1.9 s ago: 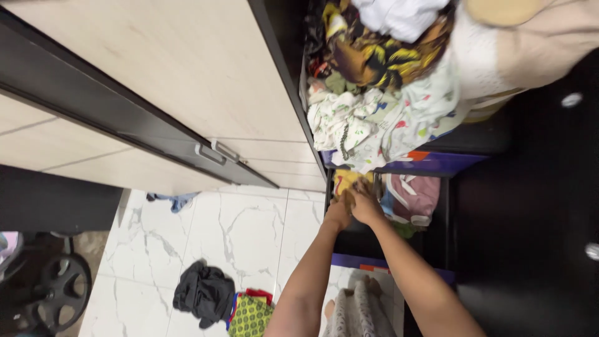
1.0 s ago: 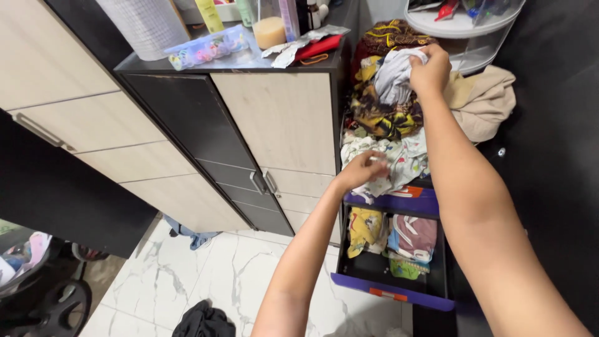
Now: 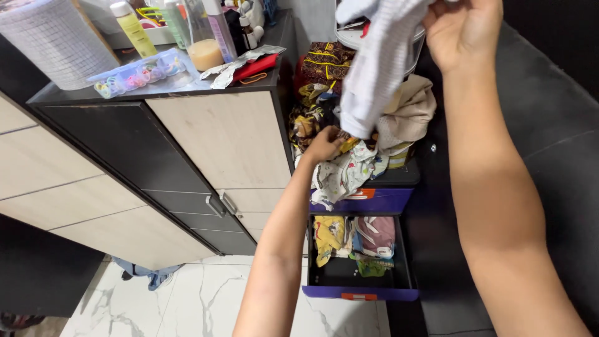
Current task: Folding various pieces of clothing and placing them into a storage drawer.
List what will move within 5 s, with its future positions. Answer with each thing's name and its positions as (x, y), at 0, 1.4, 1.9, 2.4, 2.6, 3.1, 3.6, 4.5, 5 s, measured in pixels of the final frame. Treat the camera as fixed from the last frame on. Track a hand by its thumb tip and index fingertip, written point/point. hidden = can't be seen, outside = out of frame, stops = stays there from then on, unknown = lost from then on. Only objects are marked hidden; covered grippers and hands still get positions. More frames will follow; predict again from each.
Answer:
white ribbed garment: (382, 61) (353, 246) (354, 248) (351, 236) (350, 225) (366, 224) (351, 264) (347, 237) (357, 263)
dark tropical print garment: (323, 126) (324, 150) stops
left hand: (344, 140)/(337, 128) (355, 233)/(344, 229) (348, 226)/(352, 212) (328, 211)/(314, 196) (339, 239)/(317, 212) (352, 250)/(357, 239) (342, 222)/(349, 229) (328, 234)/(337, 231) (343, 259)/(333, 258)
right hand: outside (360, 239)/(357, 232) (355, 226)/(353, 219) (355, 203)/(352, 197) (352, 188)/(348, 185) (382, 160)/(385, 150) (345, 259)/(343, 239) (360, 233)/(359, 224) (363, 255)/(367, 247)

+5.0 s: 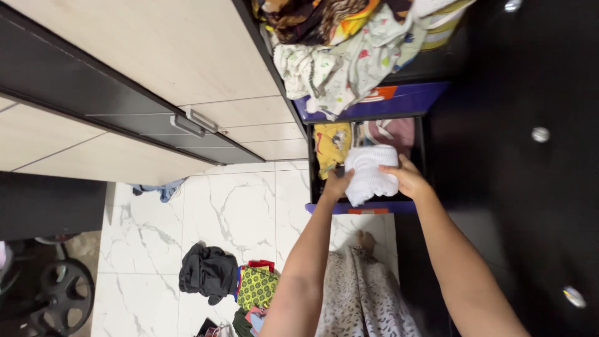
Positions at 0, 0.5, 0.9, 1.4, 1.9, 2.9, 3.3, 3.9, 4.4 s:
white ribbed garment: (371, 173) (355, 182) (347, 186) (349, 183) (361, 235) stops
dark tropical print garment: (323, 19) (323, 19) (323, 19) (323, 19) outside (463, 24) (445, 161) (414, 154) (388, 183)
left hand: (354, 171)/(342, 168) (347, 186)/(339, 169) (355, 200)/(348, 197) (362, 193)/(352, 187) (367, 90)/(368, 98) outside (442, 133)/(453, 103) (316, 129)/(312, 115) (377, 155)/(361, 110)
right hand: (380, 167)/(384, 155) (355, 187)/(365, 174) (354, 193)/(351, 189) (358, 184)/(352, 178) (401, 31)/outside (572, 153)/outside (570, 70)/(509, 72) (579, 102)/(525, 83) (471, 141)/(482, 138)

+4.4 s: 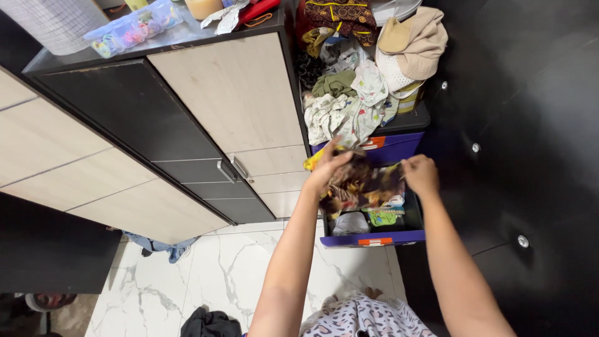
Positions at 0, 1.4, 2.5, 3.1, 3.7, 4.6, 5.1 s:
dark tropical print garment: (358, 182) (345, 190) (365, 203) (353, 232) (337, 239) (332, 197) (332, 197)
brown batik garment with yellow stripes: (337, 19) (337, 19) (337, 19) (337, 19) (337, 19) (337, 19) outside
left hand: (347, 154)/(339, 137) (348, 169)/(341, 153) (355, 191)/(353, 189) (335, 239)/(327, 237) (330, 255)/(329, 248) (359, 104)/(350, 91) (347, 109)/(331, 92)
right hand: (406, 160)/(413, 159) (367, 164)/(357, 157) (373, 181)/(368, 182) (363, 231)/(361, 217) (343, 258)/(335, 249) (380, 65)/(380, 63) (349, 42)/(339, 37)

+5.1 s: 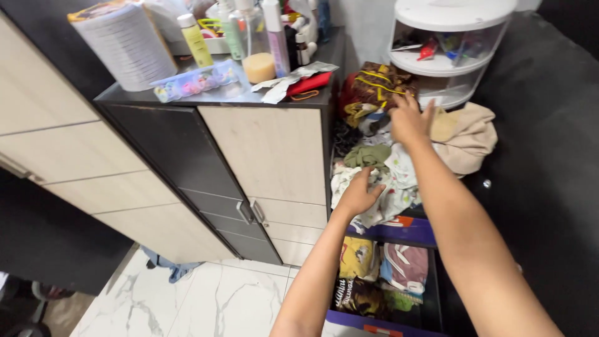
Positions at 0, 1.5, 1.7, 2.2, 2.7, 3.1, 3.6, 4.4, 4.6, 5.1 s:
brown batik garment with yellow stripes: (382, 86) (381, 251) (371, 286) (358, 290) (346, 288) (364, 311) stops
grey printed shirt with blue collar: (376, 126) (376, 126) (376, 126) (376, 126) (376, 126) (376, 126) (366, 135) (379, 107) (406, 146) (426, 209)
left hand: (384, 188)/(371, 168) (352, 244)/(356, 242) (351, 283)/(347, 282) (339, 303)/(343, 286) (335, 305)/(335, 290) (340, 264)/(343, 256) (341, 192)/(340, 190) (381, 102)/(374, 94) (391, 109)/(398, 107) (416, 186)/(403, 171)
right hand: (397, 128)/(388, 121) (396, 257)/(399, 243) (388, 294)/(389, 283) (369, 301)/(375, 283) (353, 317)/(349, 310) (350, 264)/(352, 265) (365, 159)/(362, 157) (405, 53)/(399, 43) (433, 97)/(463, 59) (454, 190)/(463, 175)

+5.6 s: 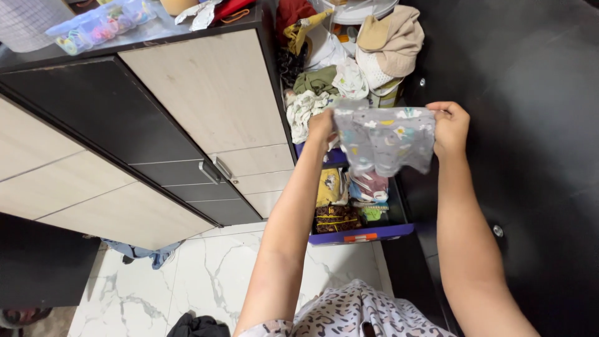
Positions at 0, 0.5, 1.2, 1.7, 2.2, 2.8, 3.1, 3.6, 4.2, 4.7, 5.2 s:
grey printed shirt with blue collar: (385, 139) (358, 150) (350, 182) (337, 218) (323, 227) (314, 234) (327, 229) stops
olive, beige and navy shirt: (316, 81) (316, 81) (316, 81) (316, 81) (316, 81) (316, 81) (316, 81) (276, 76) (275, 39) (312, 48) (348, 124)
left hand: (330, 110)/(334, 116) (303, 119)/(302, 137) (348, 168)/(342, 154) (320, 216)/(310, 220) (320, 238)/(306, 240) (319, 250)/(315, 241) (318, 223)/(311, 216) (293, 120)/(293, 109) (288, 120)/(284, 103) (316, 70)/(309, 51) (308, 79)/(317, 71)
right hand: (434, 113)/(434, 105) (404, 130)/(410, 125) (357, 166)/(364, 152) (345, 211)/(347, 198) (336, 230)/(336, 214) (327, 254)/(323, 254) (327, 228)/(321, 227) (300, 96)/(301, 97) (305, 46)/(305, 43) (344, 52)/(341, 43) (377, 95)/(376, 93)

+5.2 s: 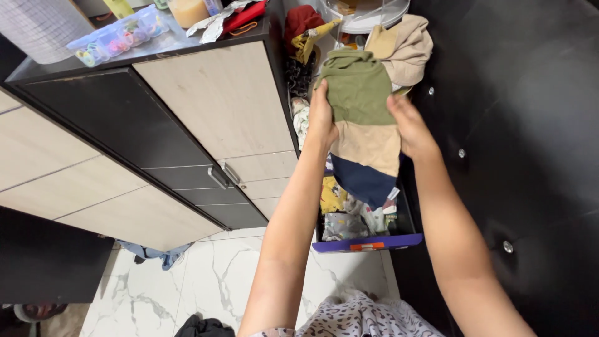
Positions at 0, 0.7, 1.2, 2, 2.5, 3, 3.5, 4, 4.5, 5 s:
olive, beige and navy shirt: (362, 129) (360, 176) (366, 178) (363, 174) (360, 184) (358, 194) (349, 178) (346, 217) (334, 213) (330, 216)
pale garment with colorful print: (373, 215) (373, 215) (373, 215) (373, 215) (373, 215) (373, 215) (373, 215) (373, 215) (373, 215) (350, 203)
left hand: (324, 81)/(333, 72) (354, 164)/(359, 160) (340, 163)/(369, 166) (322, 173)/(299, 164) (322, 183)/(315, 183) (349, 170)/(347, 176) (340, 184)/(335, 175) (335, 235)/(319, 217) (343, 234)/(341, 216) (333, 232)/(333, 215)
right hand: (391, 97)/(390, 95) (379, 159)/(391, 148) (371, 163)/(372, 142) (403, 164)/(405, 150) (403, 172)/(406, 166) (350, 171)/(347, 174) (361, 184)/(361, 176) (355, 228)/(363, 208) (350, 233)/(344, 226) (352, 199)/(345, 186)

